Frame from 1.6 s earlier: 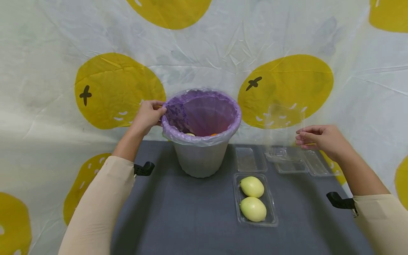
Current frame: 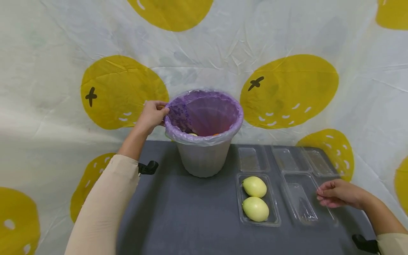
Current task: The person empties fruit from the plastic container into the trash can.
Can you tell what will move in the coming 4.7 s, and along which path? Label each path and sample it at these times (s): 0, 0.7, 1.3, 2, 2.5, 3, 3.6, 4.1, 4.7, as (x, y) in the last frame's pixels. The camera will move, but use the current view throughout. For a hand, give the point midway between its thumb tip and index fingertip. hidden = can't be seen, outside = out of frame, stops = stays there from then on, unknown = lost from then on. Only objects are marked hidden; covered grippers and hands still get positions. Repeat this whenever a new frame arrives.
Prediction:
right hand: (324, 196) (327, 197) (330, 188) (312, 174) (293, 178) (280, 187) (274, 193) (273, 196) (275, 191)

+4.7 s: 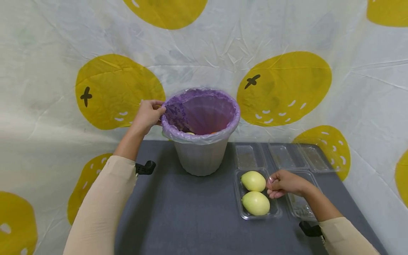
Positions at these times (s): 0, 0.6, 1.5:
clear plastic container: (258, 193) (261, 183) (272, 151)
yellow lemon: (254, 181) (257, 170) (269, 138)
yellow lemon: (256, 203) (259, 193) (269, 160)
right hand: (272, 188) (276, 178) (288, 149)

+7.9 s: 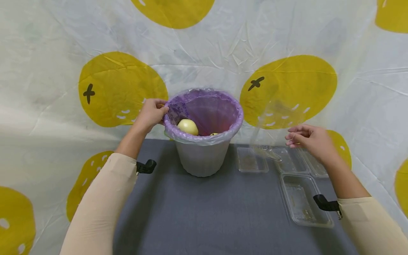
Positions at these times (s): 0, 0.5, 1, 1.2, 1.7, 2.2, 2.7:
clear plastic container: (274, 132) (266, 162) (260, 183) (259, 191) (259, 199) stops
right hand: (294, 134) (286, 159) (277, 180) (275, 188) (275, 195) (276, 198) (280, 186)

